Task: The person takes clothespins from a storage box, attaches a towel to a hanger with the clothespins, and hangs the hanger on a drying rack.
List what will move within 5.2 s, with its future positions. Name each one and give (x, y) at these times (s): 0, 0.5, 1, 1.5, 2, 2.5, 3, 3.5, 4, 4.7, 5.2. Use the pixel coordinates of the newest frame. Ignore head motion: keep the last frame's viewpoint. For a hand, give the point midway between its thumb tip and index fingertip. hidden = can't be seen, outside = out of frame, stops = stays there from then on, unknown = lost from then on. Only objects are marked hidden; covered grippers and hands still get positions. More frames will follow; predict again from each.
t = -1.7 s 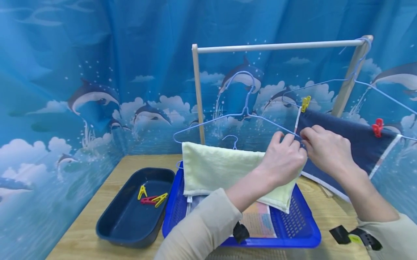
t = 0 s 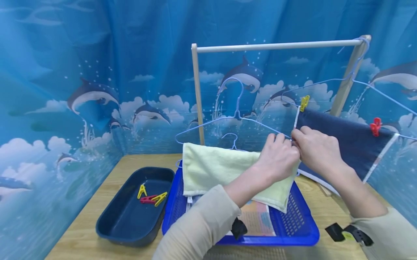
pale green towel: (235, 169) (233, 170) (234, 170) (234, 170) (234, 170) (234, 169) (246, 182) (241, 175) stops
left hand: (291, 158) (289, 158) (290, 159) (288, 159) (289, 158) (290, 157) (267, 147) (210, 146) (160, 155) (160, 181) (160, 190)

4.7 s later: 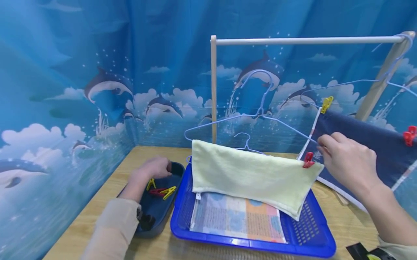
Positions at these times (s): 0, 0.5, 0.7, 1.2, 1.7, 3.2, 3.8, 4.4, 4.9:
yellow clothespin: (169, 192) (169, 192) (169, 192) (169, 192) (169, 192) (170, 167) (164, 155) (175, 149) (183, 147)
left hand: (170, 176) (170, 184) (169, 187) (169, 190) (169, 192) (167, 168) (162, 155) (170, 152) (175, 148)
right hand: (319, 148) (319, 148) (319, 148) (318, 147) (317, 146) (317, 142) (318, 139) stops

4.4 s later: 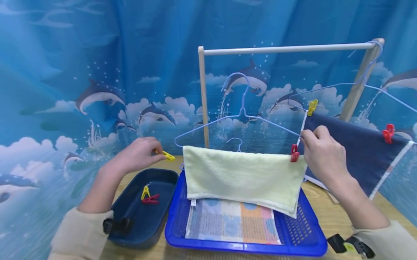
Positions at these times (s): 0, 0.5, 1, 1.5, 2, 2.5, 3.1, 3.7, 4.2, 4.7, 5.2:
yellow clothespin: (167, 155) (174, 153) (176, 152) (186, 151) (189, 146) (191, 150) hidden hidden hidden hidden hidden
left hand: (163, 159) (168, 155) (170, 154) (180, 154) (185, 149) (188, 149) (188, 151) (189, 151) stops

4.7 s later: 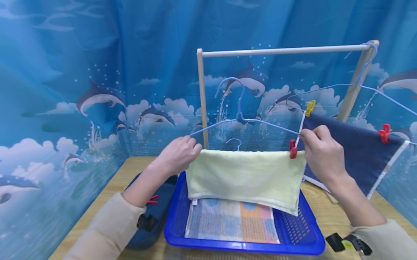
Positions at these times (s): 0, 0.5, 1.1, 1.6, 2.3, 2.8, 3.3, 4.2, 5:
pale green towel: (245, 176) (243, 178) (242, 180) (243, 179) (245, 178) (245, 178) (251, 172) (299, 163) (338, 164)
light blue wire hanger: (240, 119) (241, 116) (241, 118) (242, 119) (243, 114) (245, 116) (256, 105) (314, 84) (353, 86)
red clothespin: (293, 149) (292, 153) (292, 158) (292, 158) (296, 154) (297, 154) (309, 148) (370, 142) (413, 151)
yellow clothespin: hidden hidden hidden (193, 153) (193, 151) (194, 152) (198, 139) (241, 116) (279, 115)
left hand: (192, 152) (191, 151) (190, 152) (189, 151) (190, 149) (192, 150) (197, 142) (200, 140) (210, 139)
right hand: (301, 137) (299, 139) (298, 141) (297, 144) (302, 138) (304, 138) (319, 132) (390, 120) outside

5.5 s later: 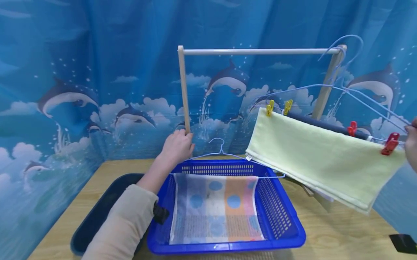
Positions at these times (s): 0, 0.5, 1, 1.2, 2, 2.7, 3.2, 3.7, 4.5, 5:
pale green towel: (321, 159) (327, 159) (308, 150) (306, 145) (305, 141) (305, 145) (304, 148) (302, 147) (301, 141) (301, 141)
light blue wire hanger: (329, 87) (332, 88) (320, 79) (317, 76) (317, 71) (309, 82) stops
red clothespin: (383, 145) (389, 145) (365, 133) (360, 130) (357, 125) (350, 130) (346, 135) (344, 137) (345, 134) (346, 132)
yellow clothespin: (267, 113) (273, 113) (262, 103) (260, 99) (262, 94) (261, 103) stops
left hand: (193, 139) (193, 139) (192, 139) (192, 139) (192, 139) (192, 140) (192, 140) (192, 139) (188, 147) (182, 171)

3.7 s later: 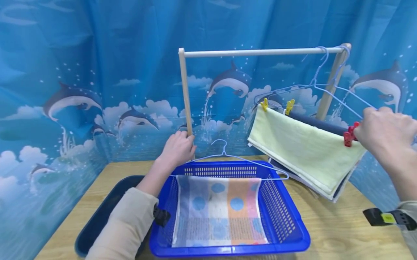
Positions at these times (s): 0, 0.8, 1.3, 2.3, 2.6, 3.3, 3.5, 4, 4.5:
light blue wire hanger: (224, 154) (224, 154) (224, 154) (224, 154) (224, 154) (224, 154) (225, 156) (225, 144) (224, 142)
left hand: (194, 141) (189, 149) (184, 173) (169, 195) stops
right hand: (368, 129) (343, 125) (288, 150) (266, 164) (262, 166) (263, 171) (267, 172) (267, 166) (270, 163)

